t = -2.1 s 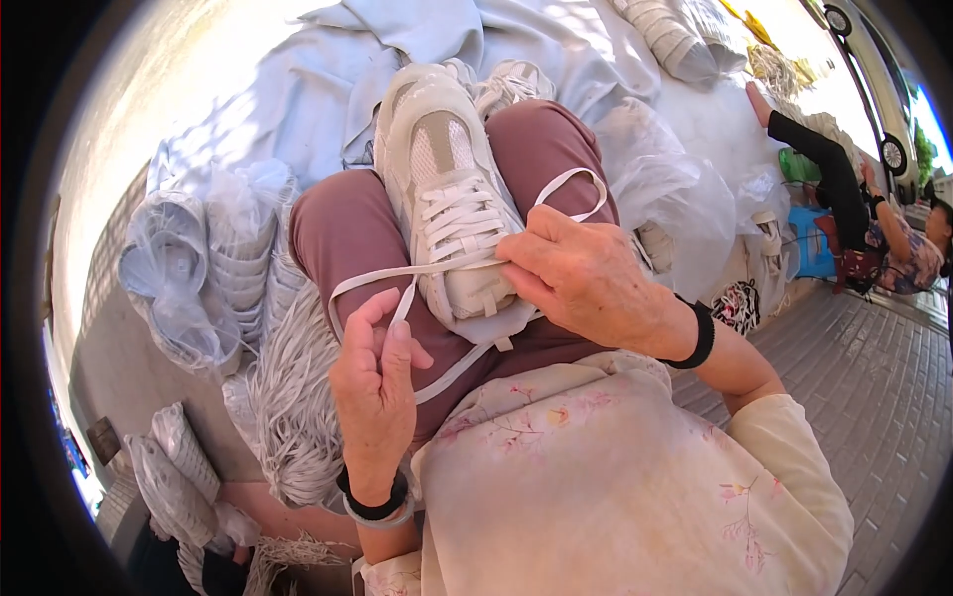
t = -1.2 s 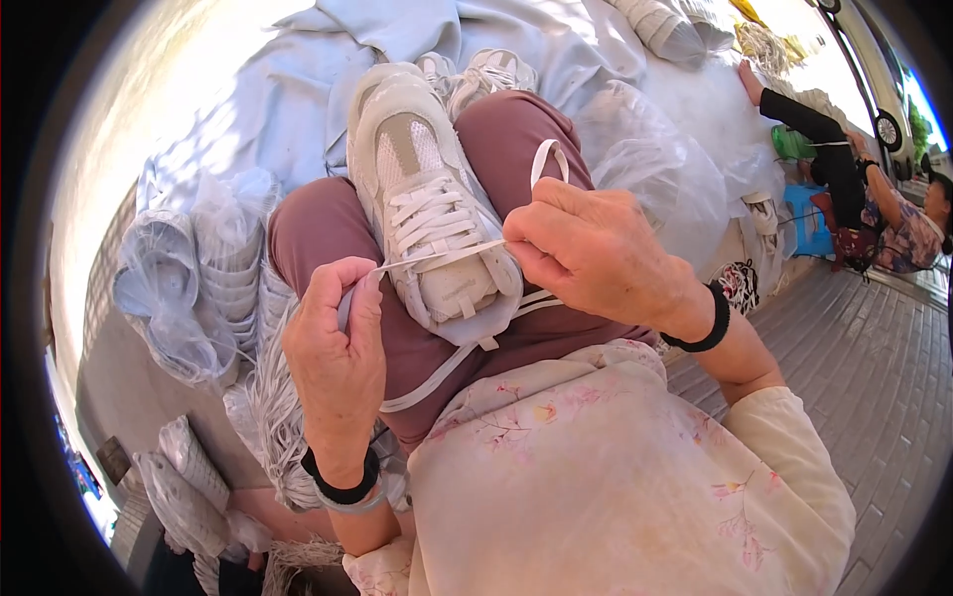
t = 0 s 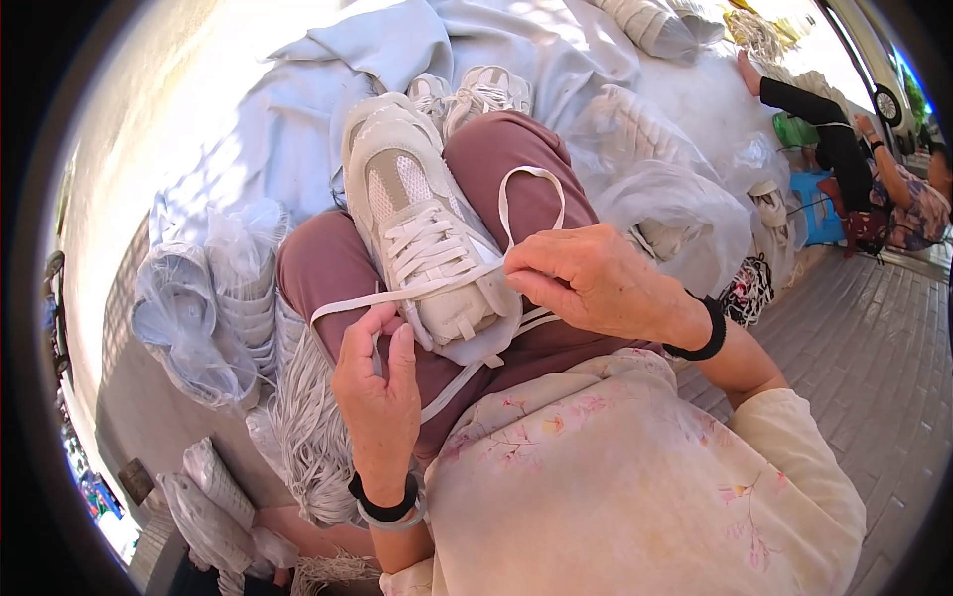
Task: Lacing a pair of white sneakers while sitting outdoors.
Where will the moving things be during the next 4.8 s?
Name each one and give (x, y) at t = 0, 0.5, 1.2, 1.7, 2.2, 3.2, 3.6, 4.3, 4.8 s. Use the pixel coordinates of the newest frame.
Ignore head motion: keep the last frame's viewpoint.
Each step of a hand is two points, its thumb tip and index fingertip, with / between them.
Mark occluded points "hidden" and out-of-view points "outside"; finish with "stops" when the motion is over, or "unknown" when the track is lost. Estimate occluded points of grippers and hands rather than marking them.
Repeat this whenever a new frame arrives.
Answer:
left hand: (402, 326)/(394, 310) (368, 346)/(371, 332) (383, 329)/(389, 324) (381, 322)/(387, 314) (385, 322)/(393, 323) (433, 339)/(405, 317) (397, 314)/(391, 290) (438, 342)/(422, 336) (478, 428)/(447, 373)
right hand: (519, 285)/(507, 266) (526, 277)/(517, 269) (517, 277)/(509, 267) (511, 266)/(509, 261) (511, 264)/(516, 266) (503, 308)/(502, 264) (512, 267)/(498, 252) (467, 356)/(471, 341) (474, 426)/(471, 418)

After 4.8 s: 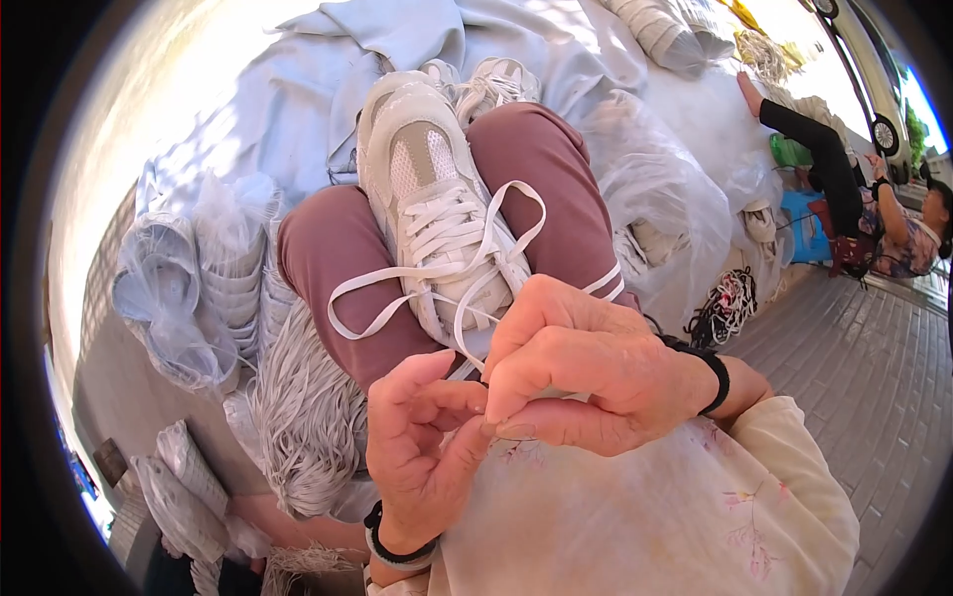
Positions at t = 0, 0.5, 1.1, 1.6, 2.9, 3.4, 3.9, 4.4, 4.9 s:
left hand: (496, 424)/(465, 365) (506, 389)/(497, 344) (449, 426)/(483, 395) (197, 429)/(220, 421) (399, 313)/(400, 313) (409, 311)/(402, 311) (416, 311)/(410, 306) (421, 326)/(400, 307) (426, 326)/(432, 308)
right hand: (502, 422)/(504, 413) (481, 378)/(477, 362) (493, 416)/(477, 389) (654, 256)/(614, 300) (549, 272)/(548, 266) (527, 268)/(528, 258) (529, 301)/(530, 268) (525, 296)/(512, 269) (469, 333)/(461, 323)

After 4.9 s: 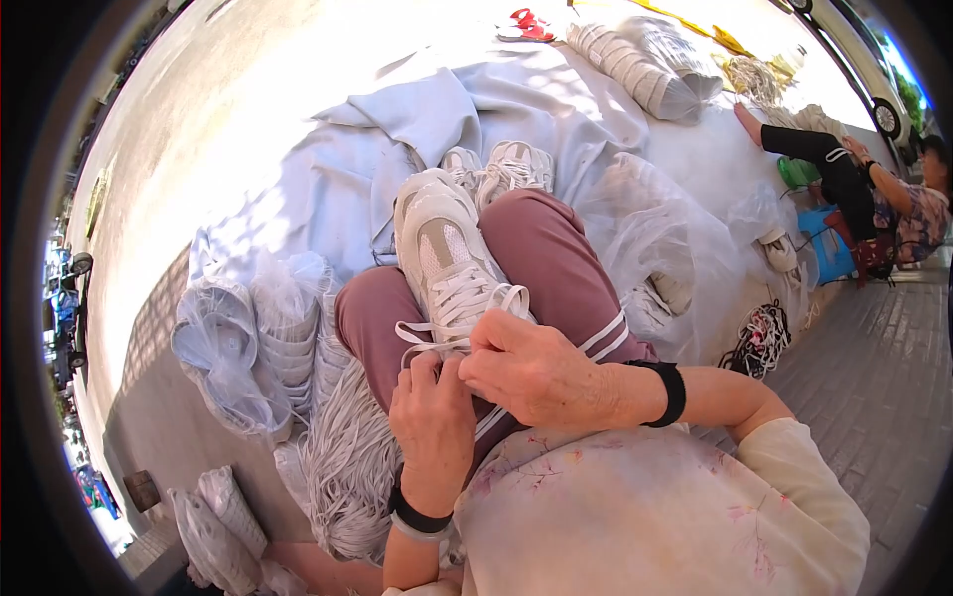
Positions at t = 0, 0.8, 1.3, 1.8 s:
white and beige sneaker upper: (451, 274) (452, 283) (439, 296) (363, 330)
flat white shoelace: (465, 316) (465, 321) (447, 332) (293, 343)
left hand: (455, 379)/(459, 363) (445, 387)/(442, 384) (517, 412)/(497, 378) (417, 431)/(400, 394)
right hand: (485, 380)/(477, 371) (546, 333)/(537, 314) (507, 354)/(501, 282) (483, 326)/(475, 274)

